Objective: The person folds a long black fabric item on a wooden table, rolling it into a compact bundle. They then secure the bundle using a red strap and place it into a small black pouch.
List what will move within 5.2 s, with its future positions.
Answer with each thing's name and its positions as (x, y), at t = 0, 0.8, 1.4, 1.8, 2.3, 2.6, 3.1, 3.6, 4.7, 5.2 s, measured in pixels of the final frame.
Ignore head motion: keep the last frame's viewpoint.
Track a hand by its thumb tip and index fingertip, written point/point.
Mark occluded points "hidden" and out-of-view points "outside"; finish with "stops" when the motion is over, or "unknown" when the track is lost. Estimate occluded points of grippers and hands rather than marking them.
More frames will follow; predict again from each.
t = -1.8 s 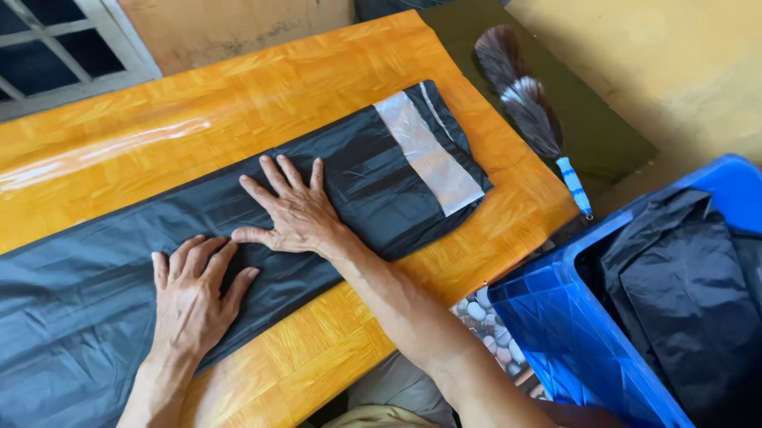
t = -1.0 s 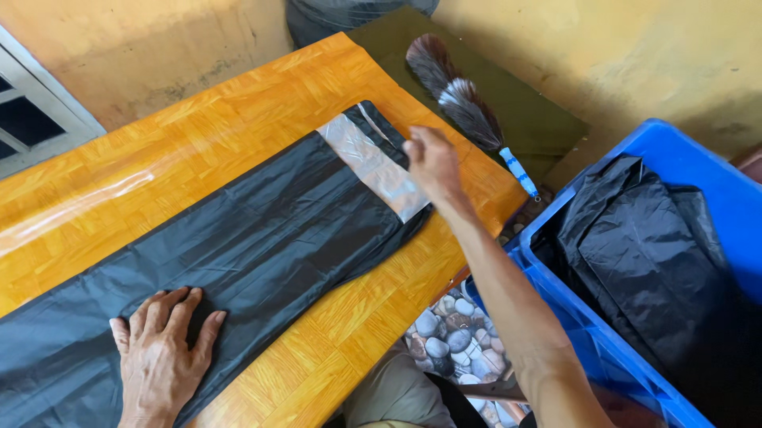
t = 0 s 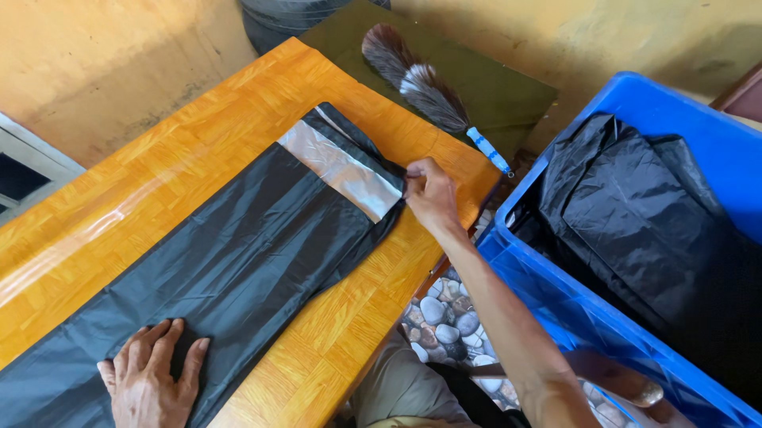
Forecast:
long black fabric garment with red and silver trim: (167, 309) (153, 335) (153, 335) (153, 335) (148, 343) (147, 340) (156, 332) stops
right hand: (419, 188)/(409, 177) (359, 178)/(358, 144) (290, 181)/(296, 138) (284, 168)/(296, 143) (314, 126)/(330, 125) (332, 121)/(319, 112) (328, 114)/(321, 107) (313, 118)/(326, 113) (317, 124)/(317, 110) (322, 120)/(321, 105)

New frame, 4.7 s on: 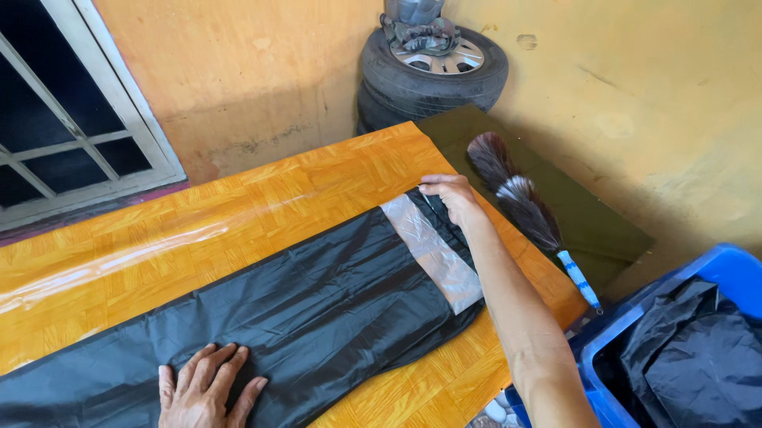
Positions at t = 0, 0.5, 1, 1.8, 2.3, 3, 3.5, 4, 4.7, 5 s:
long black fabric garment with red and silver trim: (217, 342) (217, 342) (217, 344) (215, 345) (216, 344) (218, 344) (216, 344) (206, 385) stops
right hand: (421, 198)/(422, 185) (425, 196)/(427, 182) (442, 203)/(424, 186) (422, 199)/(419, 191) (426, 195)/(422, 194) (422, 193)/(421, 192) (420, 199)/(423, 197) (402, 179)/(412, 151) (240, 317)/(236, 280) (237, 315)/(238, 290)

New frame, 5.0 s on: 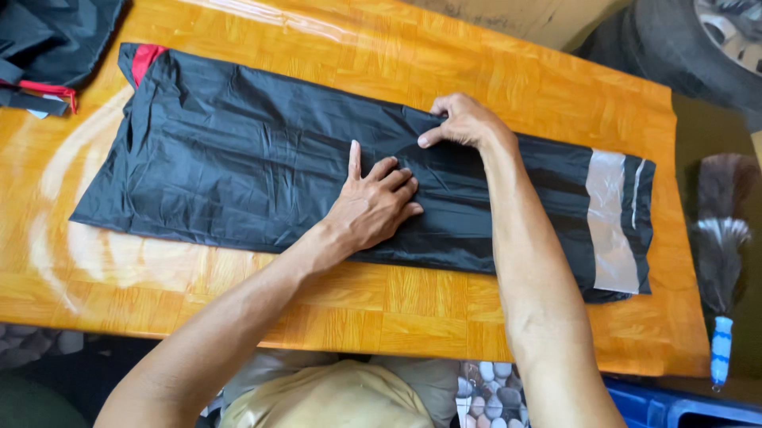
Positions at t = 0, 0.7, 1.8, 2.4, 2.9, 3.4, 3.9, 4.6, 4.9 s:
long black fabric garment with red and silver trim: (363, 184) (373, 180) (363, 207) (368, 216) (361, 218) (357, 216) (365, 220) (375, 219) (384, 219)
left hand: (424, 214)/(417, 189) (422, 240)/(413, 200) (379, 251)/(370, 221) (374, 250)/(372, 228) (280, 253)/(269, 204) (249, 254)/(212, 176) (354, 263)/(360, 245) (384, 251)/(397, 221) (389, 251)/(407, 220)
right hand: (423, 152)/(432, 133) (434, 138)/(433, 124) (416, 254)/(415, 257) (411, 261)/(413, 262) (412, 261)/(410, 262) (416, 262)/(408, 265) (410, 262)/(407, 261) (428, 309)/(436, 282) (416, 283)/(423, 259)

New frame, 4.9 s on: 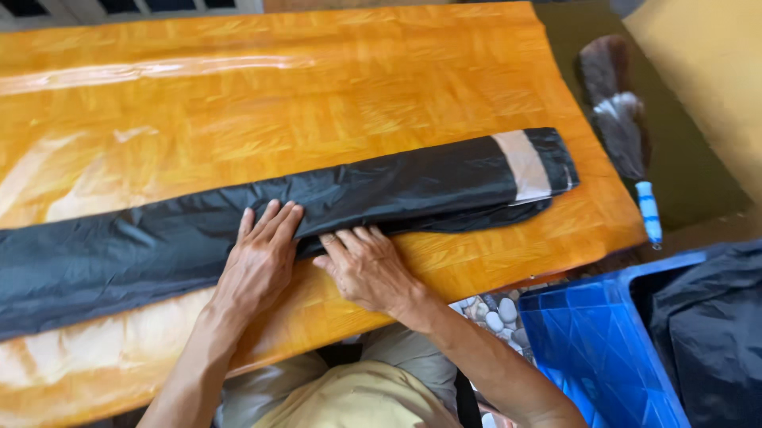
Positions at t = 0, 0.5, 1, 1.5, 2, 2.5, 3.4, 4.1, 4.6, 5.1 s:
left hand: (297, 250)/(300, 215) (290, 266)/(305, 228) (296, 266)/(305, 229) (297, 274)/(304, 233) (270, 218)/(228, 189) (197, 238)/(122, 214) (167, 247)/(79, 220) (110, 241)/(2, 234) (113, 240)/(10, 232) (112, 235)/(5, 224)
right hand: (320, 266)/(321, 242) (436, 204)/(429, 188) (600, 159)/(609, 168) (295, 210)/(308, 171) (301, 217)/(314, 172) (297, 218)/(311, 172) (406, 174)/(425, 136) (426, 175)/(449, 136) (423, 173)/(447, 136) (417, 181)/(447, 140)

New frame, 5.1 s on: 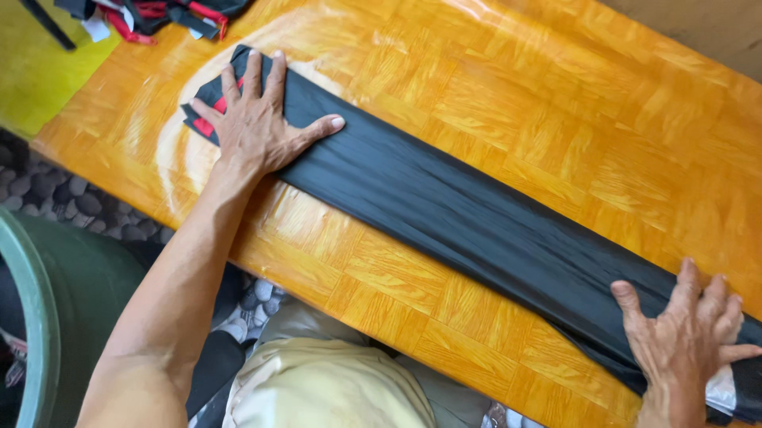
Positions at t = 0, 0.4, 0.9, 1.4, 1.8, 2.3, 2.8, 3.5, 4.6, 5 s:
left hand: (343, 127)/(283, 59) (348, 128)/(285, 54) (442, 190)/(421, 128) (334, 115)/(287, 60) (401, 149)/(385, 85) (545, 305)/(590, 251) (534, 309)/(578, 260) (500, 252)/(518, 186) (418, 166)/(383, 83) (648, 352)/(710, 323)
right hand: (623, 286)/(693, 270) (615, 290)/(691, 272) (616, 294)/(694, 274) (617, 290)/(697, 271) (620, 293)/(695, 274) (631, 294)/(708, 278) (680, 320)/outside (645, 293)/(705, 272) (635, 292)/(705, 270) (640, 306)/(705, 272)

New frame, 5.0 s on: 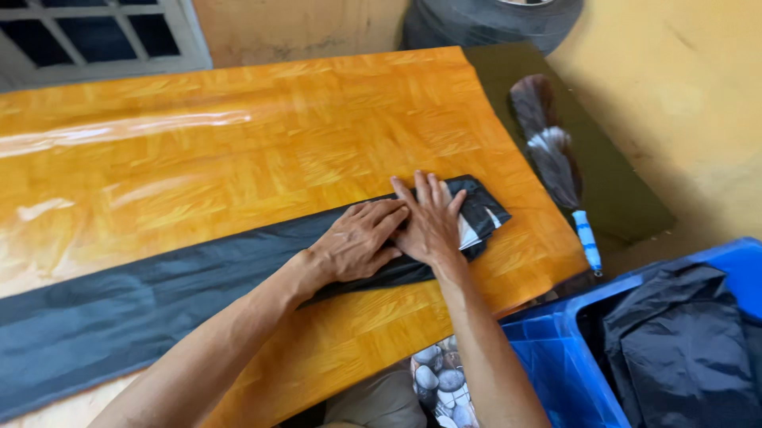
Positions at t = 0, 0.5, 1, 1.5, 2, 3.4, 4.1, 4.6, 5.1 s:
long black fabric garment with red and silver trim: (214, 289) (214, 289) (234, 275) (230, 278) (235, 280) (234, 282) (231, 283) (212, 287) (204, 291)
left hand: (400, 261)/(408, 217) (400, 271)/(404, 212) (396, 269)/(406, 218) (392, 267)/(414, 238) (394, 267)/(415, 233) (400, 271)/(426, 246) (403, 281)/(423, 210) (389, 206)/(403, 185) (387, 222)/(402, 202)
right hand: (389, 235)/(396, 188) (486, 240)/(527, 238) (475, 235)/(484, 249) (423, 233)/(461, 211) (444, 220)/(478, 209) (433, 238)/(467, 217) (438, 247)/(449, 228) (431, 271)/(399, 245) (389, 217)/(400, 191)

